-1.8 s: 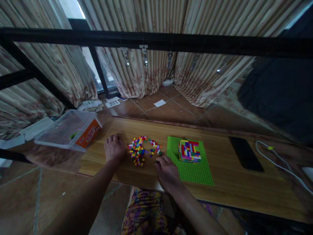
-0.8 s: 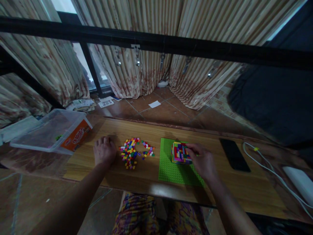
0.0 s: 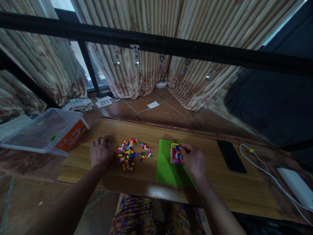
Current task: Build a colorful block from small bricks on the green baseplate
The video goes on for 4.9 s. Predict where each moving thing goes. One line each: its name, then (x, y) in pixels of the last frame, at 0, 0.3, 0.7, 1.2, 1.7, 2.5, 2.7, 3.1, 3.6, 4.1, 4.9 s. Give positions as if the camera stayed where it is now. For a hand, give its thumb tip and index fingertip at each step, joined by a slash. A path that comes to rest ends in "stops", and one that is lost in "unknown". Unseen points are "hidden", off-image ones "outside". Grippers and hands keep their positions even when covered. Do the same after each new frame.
light purple brick: (137, 155) hidden hidden hidden hidden hidden hidden hidden (148, 162) (161, 163) (175, 173)
right hand: (181, 147)/(179, 147) (184, 148)/(181, 148) (183, 147)/(181, 147) (182, 146)/(182, 145) (182, 147)/(183, 145) (138, 158)/(134, 157) (138, 158)/(134, 157) (140, 162)/(137, 164) (148, 162)/(148, 158) (163, 166)/(162, 158) (176, 174)/(172, 168)

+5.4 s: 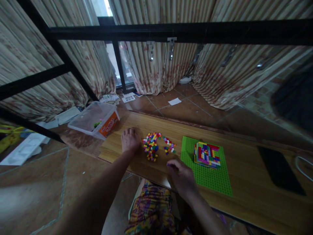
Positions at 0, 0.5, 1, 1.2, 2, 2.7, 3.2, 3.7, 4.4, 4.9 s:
light purple brick: (169, 165) hidden hidden hidden hidden (164, 155) stops
small green brick: hidden hidden hidden hidden hidden (183, 160) (207, 188) (229, 206) (228, 164) (211, 147)
dark purple brick: hidden hidden hidden hidden hidden (180, 158) (201, 186) (223, 204) hidden hidden
left hand: (135, 134)/(135, 130) (135, 134)/(135, 131) (135, 133)/(134, 130) (135, 133)/(135, 131) (135, 134)/(135, 131) (136, 135)/(135, 131) (206, 193)/(207, 189) (233, 213)/(224, 208) (205, 187)/(198, 184) (189, 178)/(186, 179)
right hand: (169, 165)/(167, 166) (168, 152)/(164, 151) (165, 147)/(163, 149) (166, 148)/(163, 150) (165, 150)/(162, 151) (182, 162)/(182, 160) (211, 195)/(207, 185) (235, 213)/(224, 208) (231, 166)/(223, 163) (213, 147)/(209, 147)

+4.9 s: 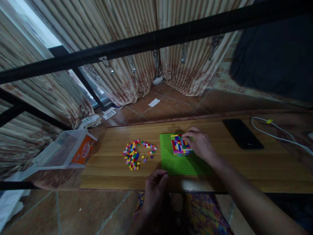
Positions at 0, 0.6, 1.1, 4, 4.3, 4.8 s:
left hand: (168, 175)/(168, 176) (169, 175)/(169, 176) (169, 176)/(171, 176) (149, 215)/(152, 203) (147, 182)/(151, 176) (144, 178)/(147, 175)
right hand: (183, 137)/(181, 139) (183, 136)/(182, 139) (181, 136)/(180, 140) (157, 154)/(153, 154) (154, 154)/(151, 155) (165, 162)/(163, 162)

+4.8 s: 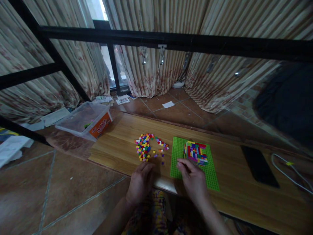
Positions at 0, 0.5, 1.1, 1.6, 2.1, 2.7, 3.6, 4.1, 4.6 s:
left hand: (152, 171)/(157, 169) (130, 143)/(131, 141) (130, 144)/(133, 142) stops
right hand: (179, 164)/(176, 162) (207, 150)/(203, 148) (200, 148)/(200, 143) (202, 149)/(202, 144) (201, 149)/(200, 144) (200, 144)/(200, 146) (207, 144)/(204, 148) (175, 162)/(172, 161) (200, 152)/(200, 147)

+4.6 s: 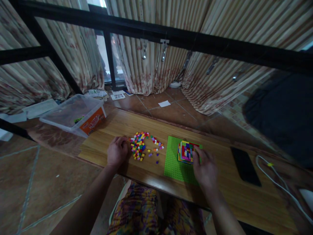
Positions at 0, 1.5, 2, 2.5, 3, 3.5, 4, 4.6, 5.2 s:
small yellow brick: hidden hidden hidden hidden hidden hidden (192, 157) (198, 146) hidden

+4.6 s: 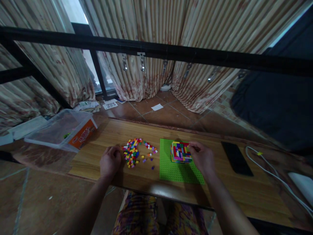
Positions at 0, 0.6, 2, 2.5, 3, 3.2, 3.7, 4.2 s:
yellow brick: hidden hidden hidden (146, 144) (159, 159) (165, 169) (194, 171) (190, 145)
small orange brick: hidden hidden hidden (144, 147) (155, 164) (162, 172) hidden hidden
left hand: (118, 151)/(120, 150) (117, 153)/(121, 151) (118, 153)/(123, 152) (118, 154)/(123, 151) (146, 165)/(148, 163) (165, 175)/(166, 178) (173, 181)/(169, 185) (168, 173)/(163, 177)
right hand: (189, 146)/(187, 144) (151, 163)/(146, 164) (143, 151)/(140, 152) (143, 147)/(145, 147) (161, 159)/(157, 159) (165, 170)/(161, 168) (200, 173)/(196, 169) (190, 145)/(188, 144)

